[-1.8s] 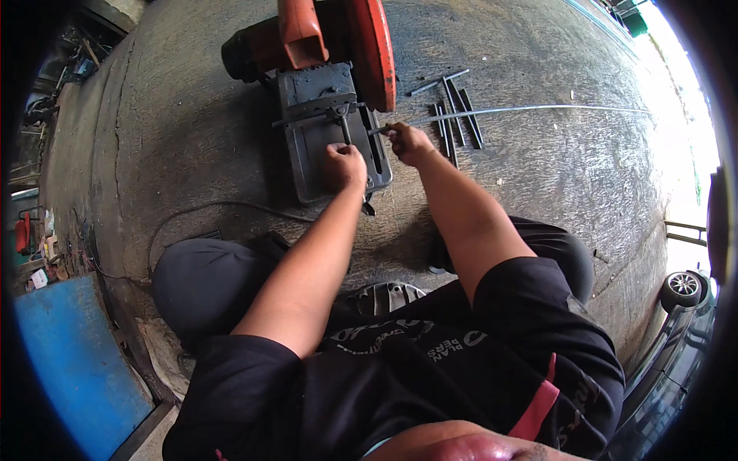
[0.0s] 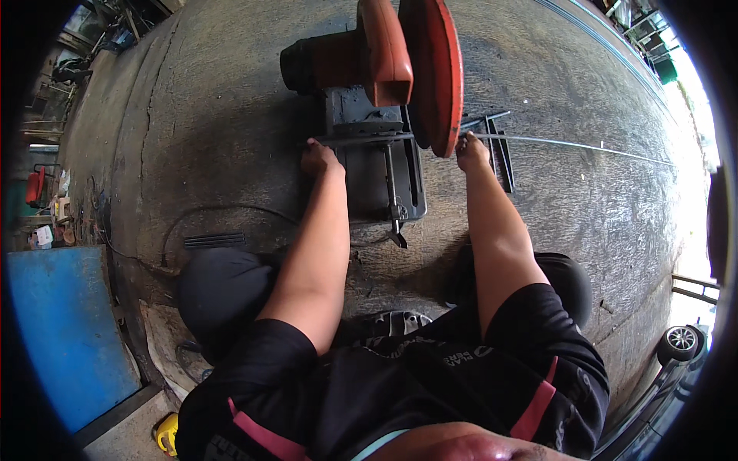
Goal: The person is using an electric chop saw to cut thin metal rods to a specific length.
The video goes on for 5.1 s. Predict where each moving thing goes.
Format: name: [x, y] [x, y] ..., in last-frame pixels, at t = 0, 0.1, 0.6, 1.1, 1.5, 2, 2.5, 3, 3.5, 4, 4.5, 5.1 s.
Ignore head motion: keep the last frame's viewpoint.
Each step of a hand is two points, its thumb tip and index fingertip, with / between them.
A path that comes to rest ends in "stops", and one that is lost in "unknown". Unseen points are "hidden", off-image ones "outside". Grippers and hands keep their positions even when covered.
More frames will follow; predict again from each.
left hand: [307, 139]/[318, 141] [309, 137]/[320, 142] [314, 133]/[320, 141] [313, 135]/[320, 146] [319, 142]/[320, 151] [326, 141]/[327, 142] [312, 140]/[316, 144] stops

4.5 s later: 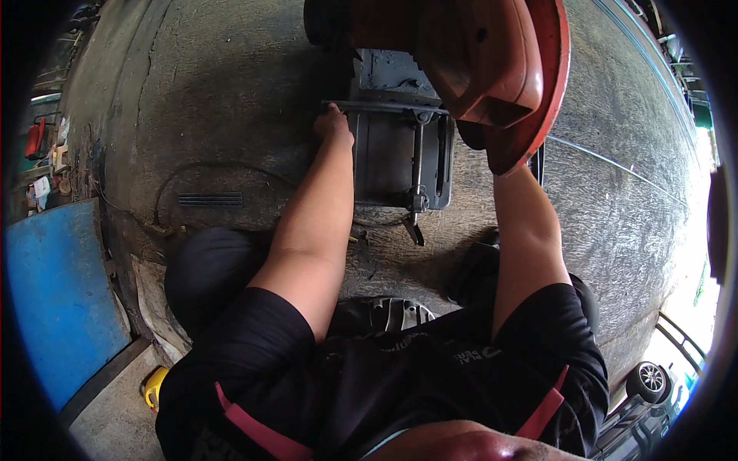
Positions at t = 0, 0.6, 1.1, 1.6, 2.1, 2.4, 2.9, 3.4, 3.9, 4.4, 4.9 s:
red chop saw head: [469, 53] [469, 53] [469, 53] [469, 53] [469, 53] [469, 53] [469, 53] [469, 53] [469, 53] [469, 53] [465, 71]
left hand: [330, 102]/[337, 108] [332, 103]/[338, 108] [334, 102]/[339, 111] [332, 101]/[336, 104] [331, 101]/[335, 105] [334, 101]/[324, 103] [337, 100]/[323, 100] stops

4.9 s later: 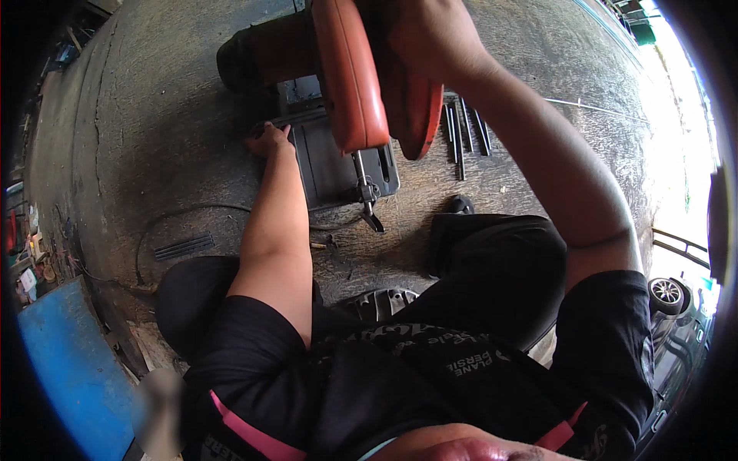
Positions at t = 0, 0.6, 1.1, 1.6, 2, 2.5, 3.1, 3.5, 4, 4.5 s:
red chop saw head: [344, 60] [345, 96] [347, 99] [346, 106] [346, 110] [346, 106] stops
right hand: outside [397, 66]/[382, 11] [388, 64]/[384, 12] [400, 83]/[383, 47] [383, 109]/[375, 83] [382, 109]/[378, 85] [400, 108]/[380, 82] stops

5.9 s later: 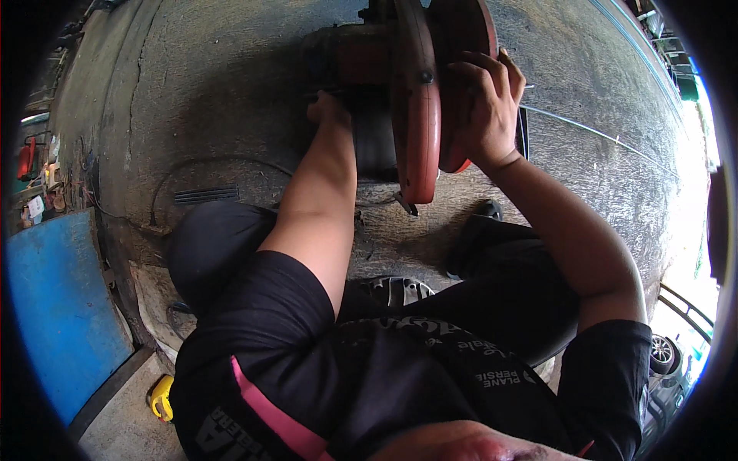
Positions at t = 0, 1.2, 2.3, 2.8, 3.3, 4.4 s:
short metal rod piece: [354, 92] [290, 116] [182, 88] [215, 88] [265, 128] [261, 137]
red chop saw head: [417, 78] [401, 70] [412, 72] stops
left hand: [324, 91]/[323, 93] [253, 122]/[261, 116] [173, 95]/[179, 83] [228, 87]/[227, 90] [276, 127]/[271, 128] [387, 180]/[395, 181]
right hand: [462, 92]/[454, 64] [407, 104]/[401, 75] [214, 53]/[211, 62] [255, 114]/[269, 114] [295, 163]/[304, 155] [415, 208]/[404, 197]

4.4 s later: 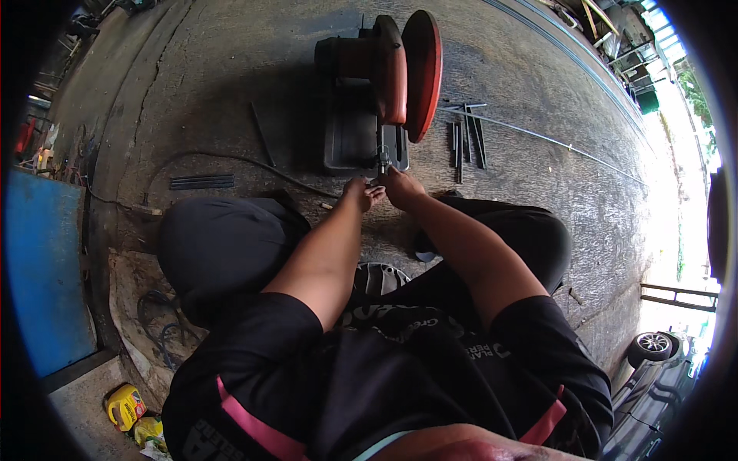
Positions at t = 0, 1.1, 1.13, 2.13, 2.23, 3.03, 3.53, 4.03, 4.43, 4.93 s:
left hand: [365, 178]/[371, 181] [342, 167]/[357, 175] [346, 171]/[362, 179] [369, 167]/[367, 179] [376, 172]/[366, 185] [370, 173]/[368, 182] [370, 174]/[370, 195] [376, 174]/[380, 198] [380, 178]/[377, 201] [369, 159]/[350, 172]
right hand: [390, 189]/[380, 182] [393, 183]/[386, 169] [389, 185]/[378, 170] [385, 186]/[392, 177] [377, 182]/[389, 177] [369, 178]/[384, 184] [371, 178]/[381, 185] [367, 179]/[377, 188] [369, 176]/[373, 187] [386, 188]/[396, 190]

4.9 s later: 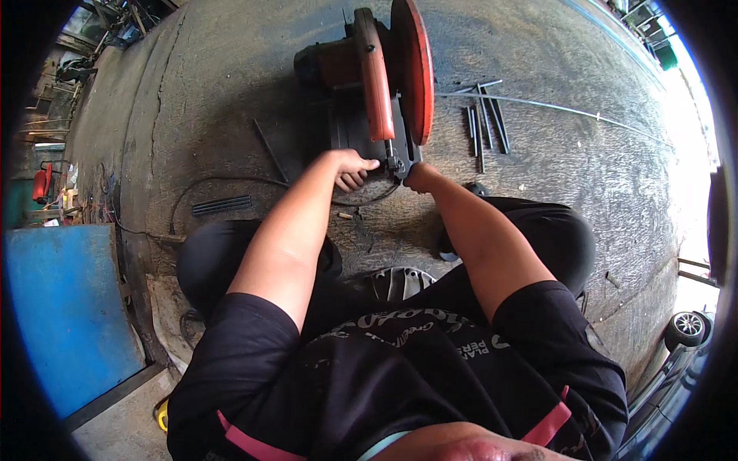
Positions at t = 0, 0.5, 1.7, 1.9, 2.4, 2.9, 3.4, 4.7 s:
red chop saw head: [372, 75] [372, 70] [371, 0] [374, 4] [372, 12] [372, 17] [374, 22] [370, 52]
left hand: [378, 164]/[362, 178] [361, 65]/[371, 79] outside outside outside outside outside [389, 49]/[381, 59]
right hand: [404, 187]/[415, 187] [413, 102]/[421, 96] outside outside [403, 3]/outside [400, 5]/outside [397, 11]/outside [410, 62]/[435, 32]

